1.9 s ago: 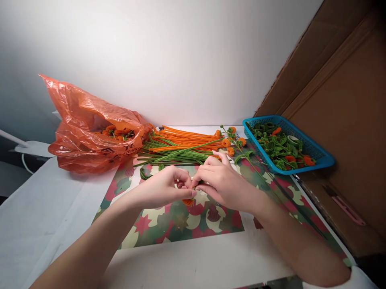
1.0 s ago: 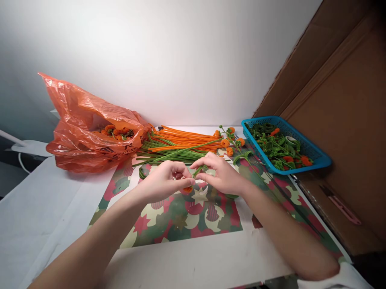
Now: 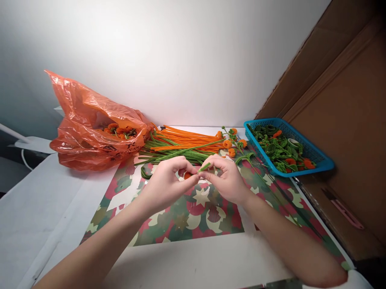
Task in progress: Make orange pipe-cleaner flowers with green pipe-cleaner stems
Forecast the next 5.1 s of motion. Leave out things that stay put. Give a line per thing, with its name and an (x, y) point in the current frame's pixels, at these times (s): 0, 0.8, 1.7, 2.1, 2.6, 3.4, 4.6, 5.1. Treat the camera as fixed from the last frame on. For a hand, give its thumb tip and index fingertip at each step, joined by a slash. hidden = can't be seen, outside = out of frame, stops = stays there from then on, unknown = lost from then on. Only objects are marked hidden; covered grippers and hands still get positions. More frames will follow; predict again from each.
orange pipe-cleaner flower with green stem: (189, 175) (196, 173) (198, 188) (197, 186) (195, 194) (204, 185) (199, 190) (195, 200)
left hand: (199, 176)/(195, 181) (204, 174)/(199, 173) (199, 180)/(199, 185) (203, 182)/(200, 183) (205, 189)/(198, 196) (205, 178)/(200, 180) (204, 182)/(198, 184) (203, 192)/(194, 198)
right hand: (197, 172)/(202, 178) (202, 166)/(204, 171) (200, 178)/(201, 177) (199, 176)/(203, 181) (204, 180)/(205, 185) (204, 173)/(207, 178) (201, 177)/(203, 182) (201, 184)/(200, 188)

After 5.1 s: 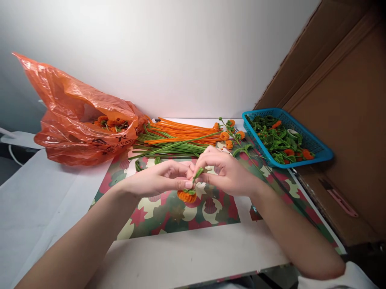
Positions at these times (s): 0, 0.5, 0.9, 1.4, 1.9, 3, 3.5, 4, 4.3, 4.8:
orange pipe-cleaner flower with green stem: (188, 193) (187, 193) (190, 185) (190, 189) (187, 171) (196, 185) (193, 201) (194, 190) (192, 198) (196, 185)
left hand: (196, 185)/(188, 191) (195, 186)/(193, 193) (198, 178)/(191, 183) (198, 181)/(192, 189) (201, 171)/(197, 172) (202, 177)/(199, 184) (203, 192)/(196, 196) (204, 180)/(197, 185) (205, 190)/(194, 197) (206, 178)/(199, 180)
right hand: (194, 177)/(194, 181) (194, 180)/(193, 182) (194, 174)/(194, 176) (197, 177)/(194, 178) (198, 167)/(199, 169) (199, 173)/(198, 174) (202, 180)/(200, 184) (202, 172)/(199, 178) (202, 179)/(200, 187) (203, 169)/(202, 175)

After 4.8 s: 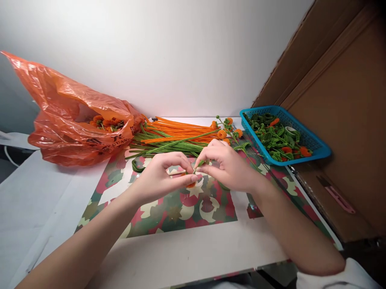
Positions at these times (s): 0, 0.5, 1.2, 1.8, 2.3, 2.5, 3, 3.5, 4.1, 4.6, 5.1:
orange pipe-cleaner flower with green stem: (191, 184) (188, 202) (191, 191) (191, 181) (179, 173) (191, 164) (177, 172) (181, 187) (188, 182) (187, 187) (186, 187)
left hand: (201, 177)/(194, 179) (200, 191)/(191, 199) (199, 181)/(197, 190) (200, 174)/(199, 175) (192, 167)/(189, 175) (187, 166)/(187, 173) (188, 163)/(185, 173) (195, 175)/(191, 186) (195, 171)/(191, 178) (195, 174)/(190, 182) (193, 175)/(191, 181)
right hand: (198, 168)/(198, 173) (195, 180)/(197, 184) (197, 175)/(197, 176) (197, 168)/(194, 170) (193, 170)/(195, 172) (190, 170)/(195, 171) (189, 163)/(193, 164) (192, 170)/(193, 171) (194, 166)/(194, 170) (192, 170)/(192, 171) (193, 170)/(194, 171)

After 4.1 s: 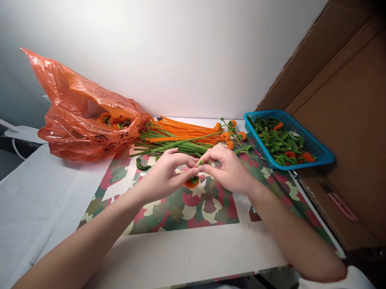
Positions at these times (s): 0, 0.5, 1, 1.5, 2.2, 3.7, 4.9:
orange pipe-cleaner flower with green stem: (192, 181) (191, 186) (191, 186) (193, 183) (187, 189) (184, 199) (188, 184)
left hand: (200, 171)/(196, 177) (201, 174)/(194, 182) (198, 174)/(195, 181) (203, 172)/(199, 178) (203, 177)/(197, 187) (201, 191)/(197, 197) (199, 175)/(197, 181)
right hand: (199, 166)/(199, 170) (197, 169)/(197, 171) (198, 170)/(198, 171) (198, 167)/(199, 170) (199, 174)/(197, 171) (194, 183)/(196, 185) (199, 171)/(201, 175)

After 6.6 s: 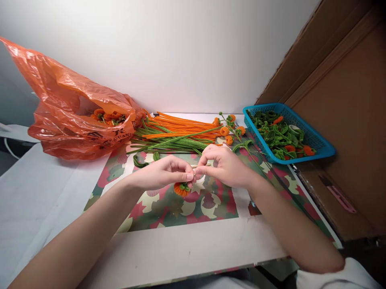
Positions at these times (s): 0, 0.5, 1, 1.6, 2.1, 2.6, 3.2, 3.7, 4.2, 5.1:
orange pipe-cleaner flower with green stem: (182, 188) (187, 178) (188, 183) (183, 185) (179, 190) (177, 192) (174, 190) (178, 193) (170, 196) (167, 211)
left hand: (197, 177)/(193, 187) (192, 159)/(192, 167) (199, 172)/(195, 177) (203, 173)/(194, 181) (201, 177)/(193, 181) (196, 178)/(191, 184) (198, 174)/(190, 183) (199, 184)/(193, 189) (196, 184)/(190, 194) (201, 193)/(189, 205)
right hand: (194, 170)/(201, 175) (197, 161)/(203, 168) (196, 161)/(204, 171) (193, 164)/(203, 174) (190, 167)/(203, 179) (188, 167)/(201, 180) (193, 171)/(200, 179) (195, 179)/(206, 186) (194, 179)/(201, 186) (197, 191)/(202, 202)

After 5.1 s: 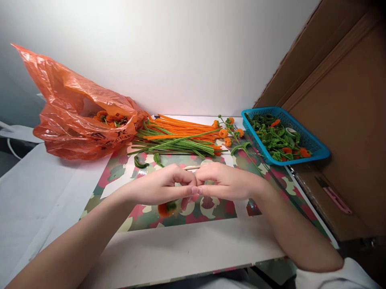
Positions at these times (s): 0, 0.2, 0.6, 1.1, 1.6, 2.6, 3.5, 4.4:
orange pipe-cleaner flower with green stem: (167, 209) (165, 215) (153, 214) (170, 191) (168, 198) (79, 121) (86, 118) (186, 162)
left hand: (200, 192)/(188, 204) (199, 190)/(187, 205) (194, 180)/(172, 196) (184, 166)/(179, 180) (180, 167)/(178, 178) (33, 88)/(31, 98) (89, 120)/(87, 101) (187, 168)/(186, 162)
right hand: (197, 190)/(201, 200) (196, 193)/(200, 202) (200, 193)/(210, 199) (201, 182)/(214, 183) (201, 187)/(209, 190) (200, 189)/(207, 191) (193, 188)/(188, 192) (193, 165)/(189, 165)

